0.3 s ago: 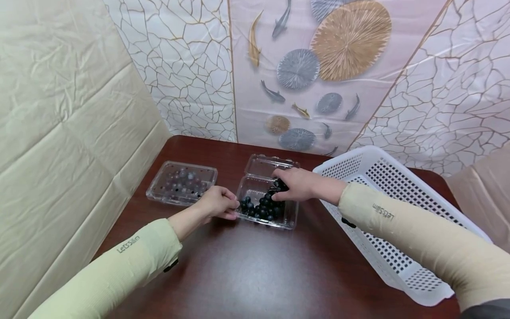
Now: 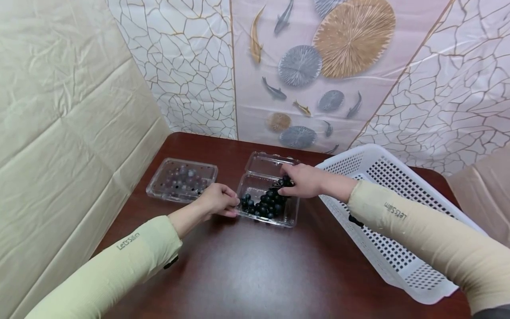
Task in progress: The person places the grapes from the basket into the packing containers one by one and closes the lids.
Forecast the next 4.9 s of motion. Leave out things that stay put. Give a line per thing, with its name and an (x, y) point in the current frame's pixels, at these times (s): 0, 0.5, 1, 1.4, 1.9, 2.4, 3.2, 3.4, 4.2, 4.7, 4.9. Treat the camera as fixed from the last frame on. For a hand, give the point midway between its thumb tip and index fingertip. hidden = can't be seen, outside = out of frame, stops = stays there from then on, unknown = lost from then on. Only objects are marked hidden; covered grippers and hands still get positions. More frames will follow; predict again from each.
left hand: (244, 200) (243, 200) (243, 199) (243, 200) (243, 201) (244, 198) (249, 173) (250, 171) (256, 164) (256, 160) (255, 156)
right hand: (285, 185) (285, 187) (285, 191) (283, 191) (288, 185) (303, 203) (305, 215) (304, 216) (295, 210) stops

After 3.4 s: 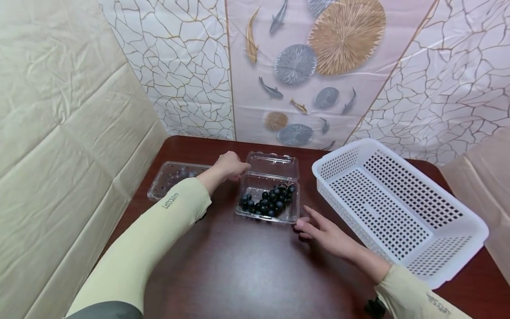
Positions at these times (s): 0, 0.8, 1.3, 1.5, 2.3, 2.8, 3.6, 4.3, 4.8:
left hand: (250, 170) (255, 163) (255, 159) (254, 155) (255, 145) (258, 177) (257, 196) (256, 195) (242, 197)
right hand: (305, 212) (296, 207) (295, 205) (294, 204) (296, 202) (296, 202) (299, 213) (291, 215) (292, 214)

